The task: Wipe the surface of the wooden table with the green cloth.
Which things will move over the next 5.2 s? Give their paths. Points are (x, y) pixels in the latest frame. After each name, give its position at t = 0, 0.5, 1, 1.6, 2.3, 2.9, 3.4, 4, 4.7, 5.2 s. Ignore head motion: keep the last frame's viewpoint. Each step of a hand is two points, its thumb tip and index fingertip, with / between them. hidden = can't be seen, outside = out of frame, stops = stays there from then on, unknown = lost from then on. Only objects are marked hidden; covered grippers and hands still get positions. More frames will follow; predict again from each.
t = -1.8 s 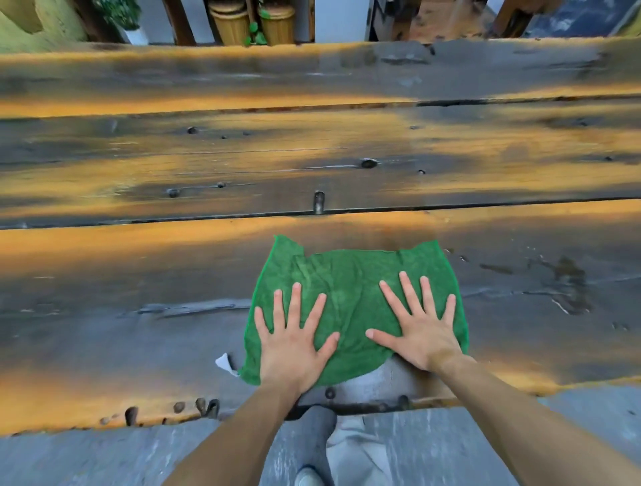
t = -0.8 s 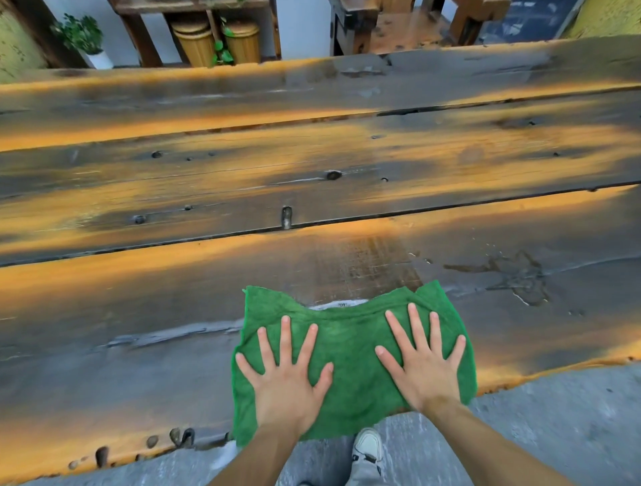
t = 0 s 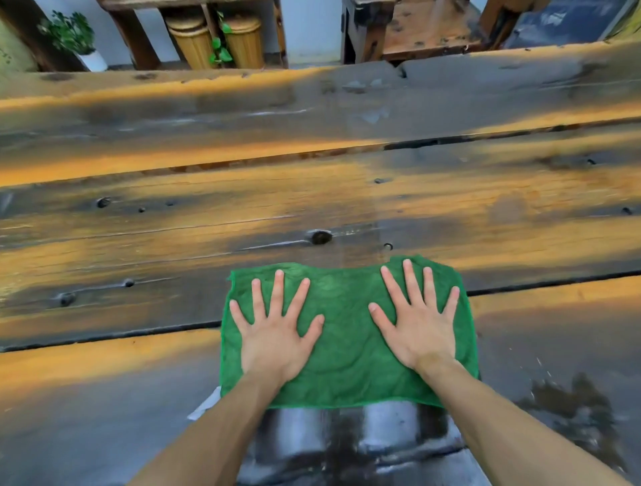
green cloth: (349, 336) (348, 232) (342, 167) (344, 111) (342, 83) (351, 116) (365, 191) (381, 280) (408, 474) outside
left hand: (319, 314)/(303, 277) (324, 212)/(310, 186) (322, 147)/(312, 126) (328, 92)/(317, 78) (331, 70)/(323, 61) (347, 105)/(343, 88) (345, 183)/(330, 162) (359, 285)/(337, 252) outside/(345, 434) outside
right hand: (375, 304)/(389, 267) (366, 202)/(375, 175) (359, 139)/(369, 120) (354, 88)/(364, 76) (351, 68)/(359, 56) (357, 103)/(356, 84) (384, 177)/(402, 155) (405, 275)/(417, 240) outside/(461, 411) outside

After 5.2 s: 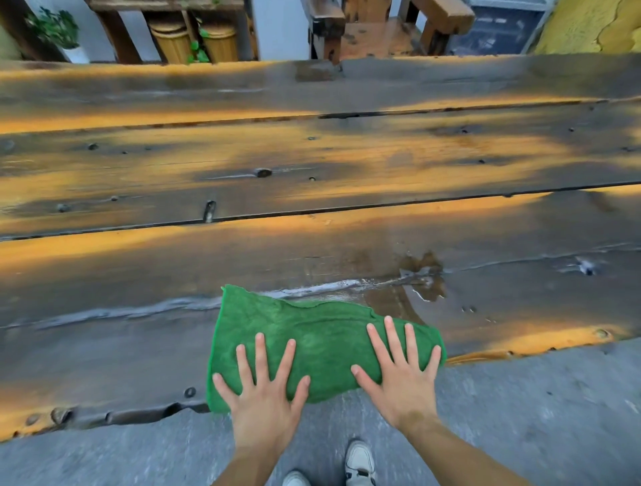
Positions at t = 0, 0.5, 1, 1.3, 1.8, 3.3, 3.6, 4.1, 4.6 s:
green cloth: (325, 351) (342, 345) (360, 303) (367, 255) (371, 185) (355, 99) (350, 80) (352, 77) (365, 107)
left hand: (303, 380)/(288, 349) (325, 354)/(309, 320) (343, 293)/(327, 269) (352, 241)/(337, 222) (358, 175)/(344, 156) (343, 80)/(333, 71) (340, 66)/(331, 58) (341, 67)/(333, 58) (358, 98)/(346, 84)
right hand: (356, 364)/(373, 326) (368, 338)/(387, 300) (379, 276)/(394, 250) (382, 228)/(396, 203) (380, 164)/(390, 145) (362, 77)/(369, 69) (358, 63)/(365, 56) (361, 66)/(371, 51) (375, 96)/(387, 77)

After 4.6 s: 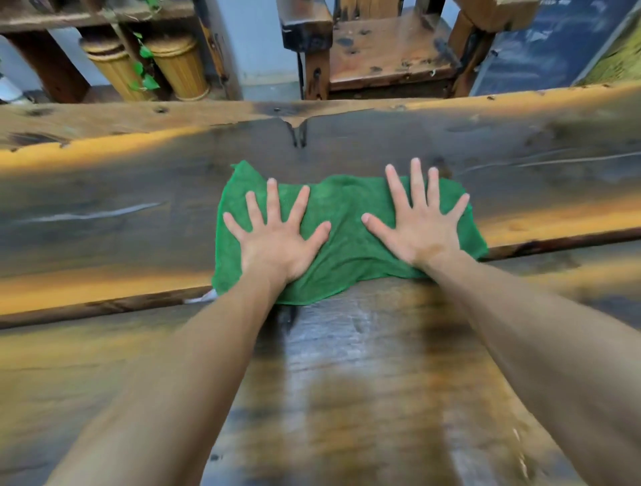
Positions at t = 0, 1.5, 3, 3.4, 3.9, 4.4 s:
green cloth: (346, 234) outside outside outside outside (516, 329)
left hand: (328, 223)/(305, 186) outside outside outside outside/(516, 420) (500, 309)/(462, 263)
right hand: (365, 215)/(391, 168) outside outside outside (618, 456)/(617, 368) (541, 284)/(551, 234)

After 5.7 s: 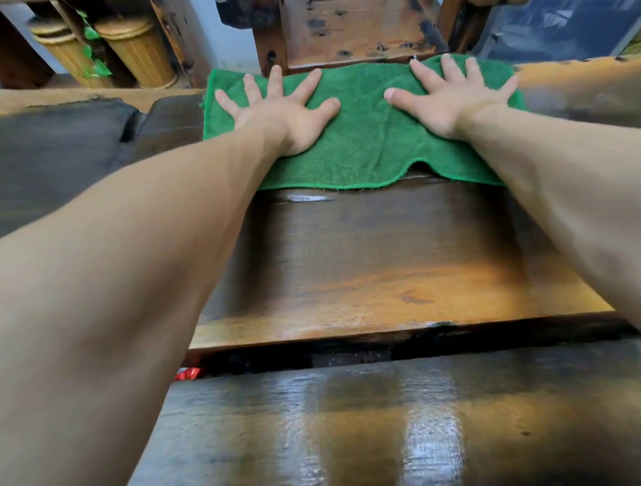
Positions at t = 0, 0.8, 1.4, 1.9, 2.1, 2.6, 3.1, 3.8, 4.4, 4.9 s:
green cloth: (363, 124) (395, 298) outside hidden hidden hidden hidden hidden hidden outside
left hand: (336, 101)/(316, 73) (342, 317)/(312, 244) outside unknown
right hand: (385, 94)/(413, 67) (440, 305)/(465, 223) outside unknown

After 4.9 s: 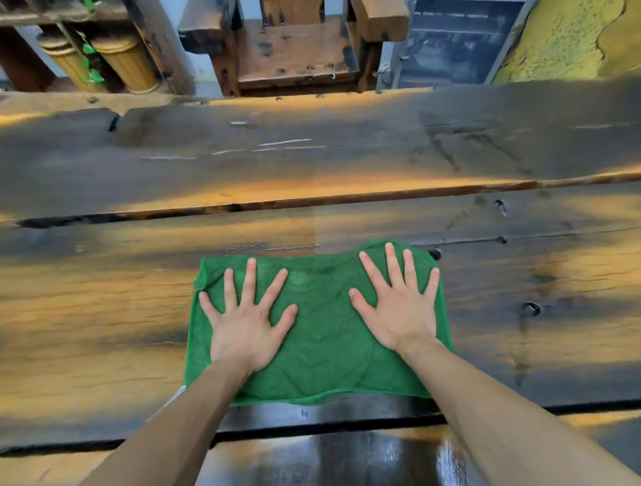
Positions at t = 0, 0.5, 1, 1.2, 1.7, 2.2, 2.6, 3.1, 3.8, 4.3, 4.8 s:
green cloth: (320, 326) (319, 230) (317, 156) (317, 138) (318, 117) (324, 145) (337, 239) (356, 388) outside outside outside
left hand: (293, 305)/(281, 268) (295, 210)/(284, 185) (297, 136)/(288, 120) (297, 120)/(288, 105) (299, 104)/(290, 91) (310, 143)/(299, 121) (317, 242)/(301, 208) (330, 416)/(304, 369) outside outside outside
right hand: (354, 288)/(366, 250) (344, 195)/(354, 169) (338, 129)/(348, 113) (335, 115)/(344, 99) (335, 99)/(344, 87) (337, 135)/(346, 116) (361, 233)/(376, 201) (389, 400)/(402, 345) outside outside outside

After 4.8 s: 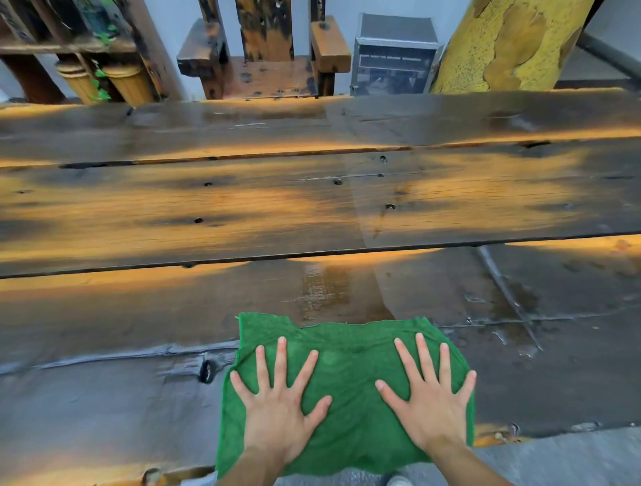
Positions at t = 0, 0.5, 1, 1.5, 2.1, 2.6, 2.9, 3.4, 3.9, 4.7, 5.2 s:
green cloth: (347, 395) (372, 315) (377, 228) (367, 177) (357, 130) (354, 111) (357, 112) (372, 141) (400, 189) (442, 315) (478, 391)
left hand: (328, 395)/(310, 358) (356, 303)/(340, 281) (362, 215)/(348, 195) (355, 163)/(343, 148) (346, 113)/(336, 105) (345, 97)/(335, 94) (354, 104)/(347, 96) (373, 134)/(370, 121) (401, 196)/(396, 175) (441, 327)/(423, 298) (478, 416)/(452, 377)
right hand: (379, 382)/(400, 341) (399, 285)/(413, 256) (395, 206)/(402, 187) (380, 155)/(387, 141) (368, 112)/(375, 103) (366, 97)/(373, 93) (364, 101)/(371, 94) (378, 131)/(381, 122) (411, 182)/(409, 173) (451, 307)/(446, 288) (498, 390)/(490, 354)

